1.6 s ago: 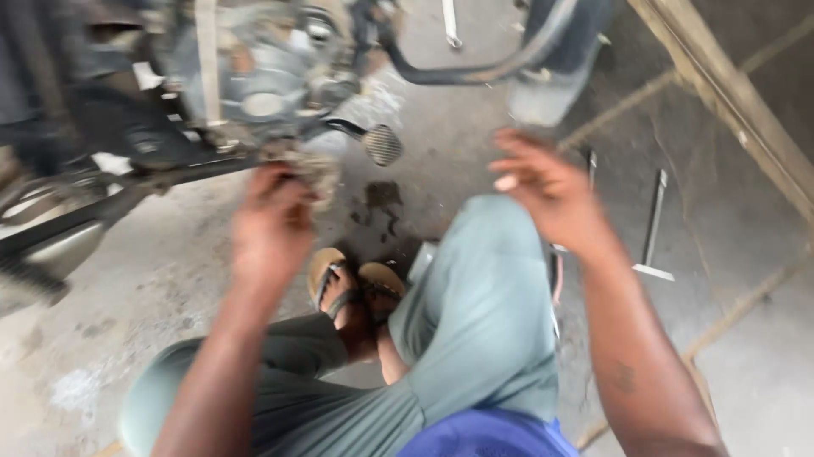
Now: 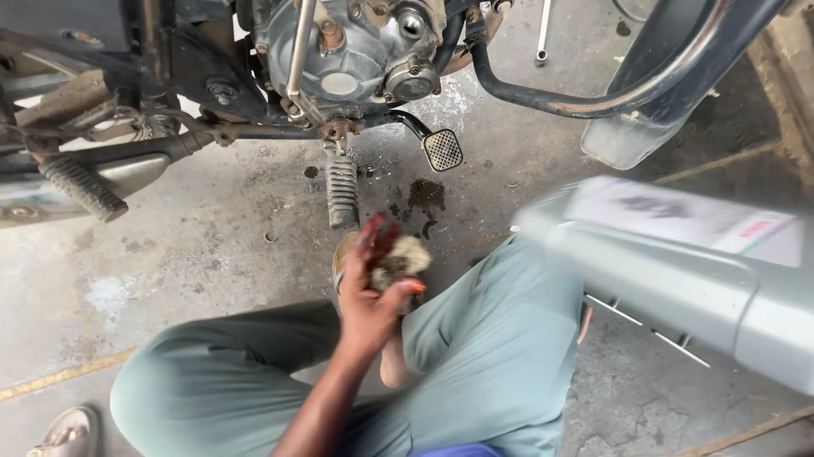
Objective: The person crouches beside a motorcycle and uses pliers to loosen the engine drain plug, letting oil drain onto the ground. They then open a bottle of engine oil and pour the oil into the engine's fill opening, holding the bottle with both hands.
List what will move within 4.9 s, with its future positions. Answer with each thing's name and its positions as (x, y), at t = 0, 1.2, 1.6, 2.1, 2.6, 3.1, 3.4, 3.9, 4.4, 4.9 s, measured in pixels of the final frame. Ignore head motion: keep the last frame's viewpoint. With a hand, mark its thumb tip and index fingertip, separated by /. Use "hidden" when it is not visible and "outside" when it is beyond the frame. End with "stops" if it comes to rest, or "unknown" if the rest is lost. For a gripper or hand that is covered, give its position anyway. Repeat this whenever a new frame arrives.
grey plastic engine oil bottle: (680, 273) (361, 245) (363, 245) (374, 240) (389, 242) (397, 230) (405, 229) stops
black bottle cap: hidden (422, 236) (438, 241) (465, 235) (425, 245) (621, 220) (533, 364) (534, 371) stops
steel T-handle socket wrench: (616, 302) (616, 302) (616, 302) (616, 302) (616, 302) (616, 302) (616, 302) (616, 302) (739, 192) (683, 189)
dirty crumpled rag: (399, 261) (394, 287) stops
foil bottle seal: hidden hidden hidden (438, 223) (400, 238) (414, 220) (411, 221) (414, 212) stops
left hand: (406, 276)/(370, 224) (287, 253)/(342, 223) (289, 251)/(342, 223) (293, 252)/(347, 227) (394, 259)/(380, 237) (393, 251)/(379, 223) (403, 246)/(386, 221) (374, 254)/(359, 234) (371, 253)/(360, 241) (366, 254)/(355, 245)
right hand: (719, 247)/(691, 233) (400, 274)/(430, 210) (429, 282)/(451, 207) (464, 261)/(457, 216) (409, 265)/(410, 221) (598, 227)/(607, 208) (534, 368)/(541, 365) (558, 338)/(573, 335) (588, 301)/(591, 296) (588, 300)/(584, 294)

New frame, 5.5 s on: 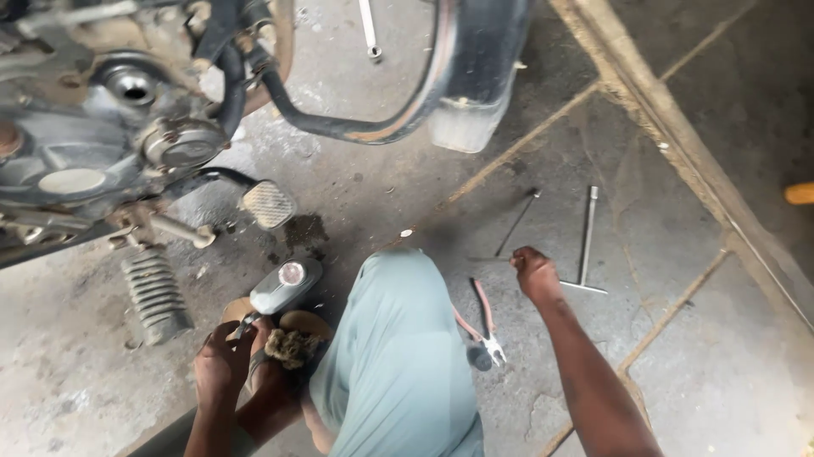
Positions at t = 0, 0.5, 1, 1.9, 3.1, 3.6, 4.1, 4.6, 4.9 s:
grey plastic engine oil bottle: (286, 286) (286, 286) (283, 277) (297, 259) (302, 252) (282, 265) (287, 267) (276, 276) (294, 260)
steel T-handle socket wrench: (515, 226) (744, 386) (349, 453) (279, 322) (379, 252) (387, 253) stops
foil bottle seal: (291, 273) (291, 273) (291, 273) (291, 273) (291, 273) (271, 262) (280, 263) (274, 268) (271, 271)
left hand: (250, 331)/(235, 324) (263, 307)/(244, 287) (271, 302)/(252, 271) (267, 266)/(260, 255) (280, 269)/(267, 252) (261, 289)/(253, 262) (264, 289)/(254, 262) (268, 297)/(256, 269) (279, 294)/(276, 293)
right hand: (514, 257)/(514, 254) (715, 347)/(691, 327) (345, 382)/(327, 372) (304, 319)/(303, 304) (371, 263)/(368, 260) (270, 283)/(271, 269) (280, 265)/(280, 264) (237, 263)/(239, 266) (218, 316)/(217, 311)

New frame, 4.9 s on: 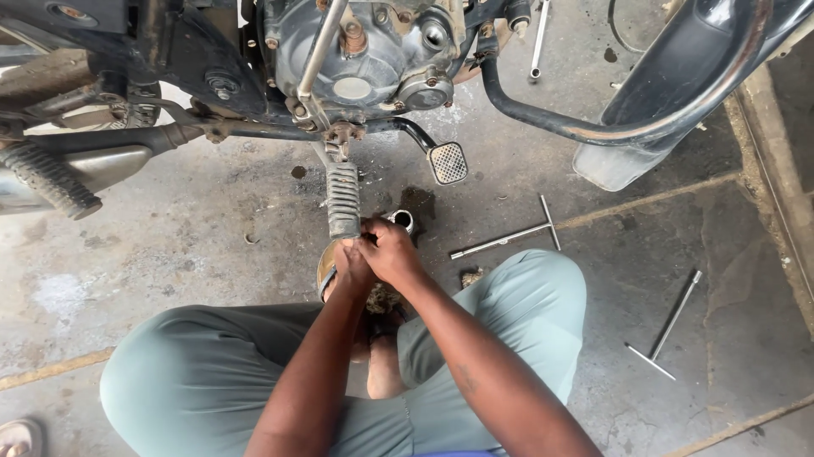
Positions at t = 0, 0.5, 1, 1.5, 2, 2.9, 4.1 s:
grey plastic engine oil bottle: (397, 226) (394, 230) (399, 228) (407, 228) (433, 268) (539, 142) (508, 134)
foil bottle seal: (403, 222) (399, 223) (466, 193) (477, 147) stops
left hand: (375, 249)/(372, 248) (385, 249)/(370, 214) (387, 250)/(374, 213) (394, 268)/(392, 247) (380, 237)/(414, 248) (475, 155)/(479, 130) (472, 158)/(481, 136)
right hand: (358, 239)/(359, 234) (411, 220)/(412, 199) (440, 214)/(459, 217) (384, 231)/(436, 217) (441, 280)/(463, 239) (504, 189)/(554, 157) (489, 184)/(535, 144)

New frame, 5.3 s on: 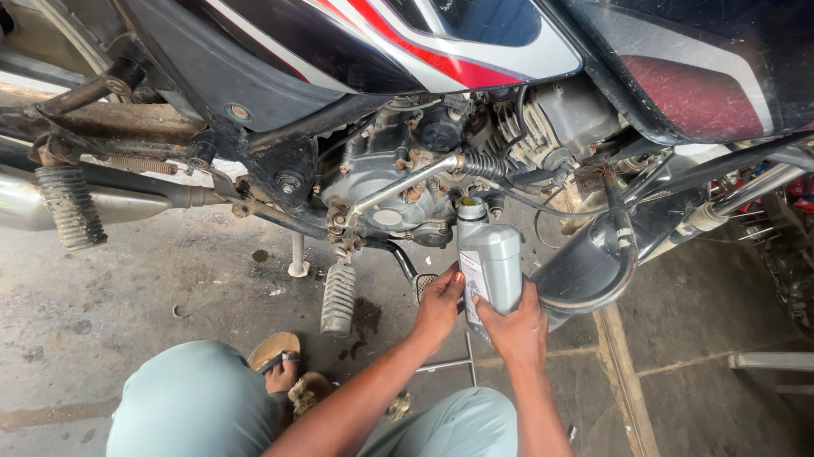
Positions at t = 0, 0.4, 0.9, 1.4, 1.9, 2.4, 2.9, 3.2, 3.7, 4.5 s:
right hand: (479, 298)/(514, 271) (482, 298)/(516, 273) (482, 297)/(516, 271) (482, 296)/(516, 270) (481, 295)/(518, 269) (482, 294)/(517, 269) (482, 293)/(517, 268) (483, 293)/(520, 267) (484, 293)/(519, 267) (490, 292)/(529, 264)

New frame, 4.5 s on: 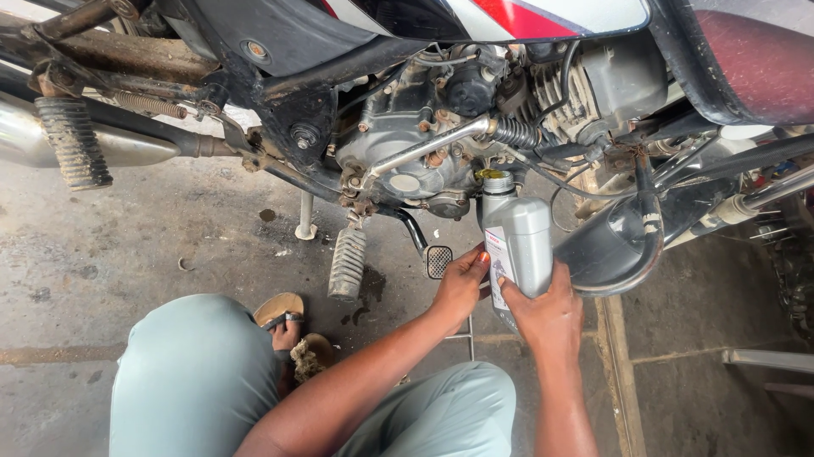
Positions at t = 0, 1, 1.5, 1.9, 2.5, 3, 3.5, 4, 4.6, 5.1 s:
grey plastic engine oil bottle: (516, 245) (521, 243) (524, 243) (525, 241) (528, 240) (529, 240) (533, 239) (536, 239) stops
left hand: (486, 256)/(497, 242) (490, 256)/(500, 242) (493, 256)/(504, 243) (494, 256)/(507, 243) (496, 255)/(512, 245) (498, 256)/(513, 247) (501, 257)/(516, 248) (503, 257)/(520, 249) (507, 257)/(524, 250) (509, 258)/(527, 254)
right hand: (506, 282)/(550, 256) (509, 283)/(552, 262) (512, 282)/(555, 257) (514, 282)/(558, 256) (519, 283)/(569, 254) (521, 283)/(570, 255) (523, 283)/(574, 253) (527, 282)/(579, 252) (530, 283)/(585, 252) (533, 283)/(584, 256)

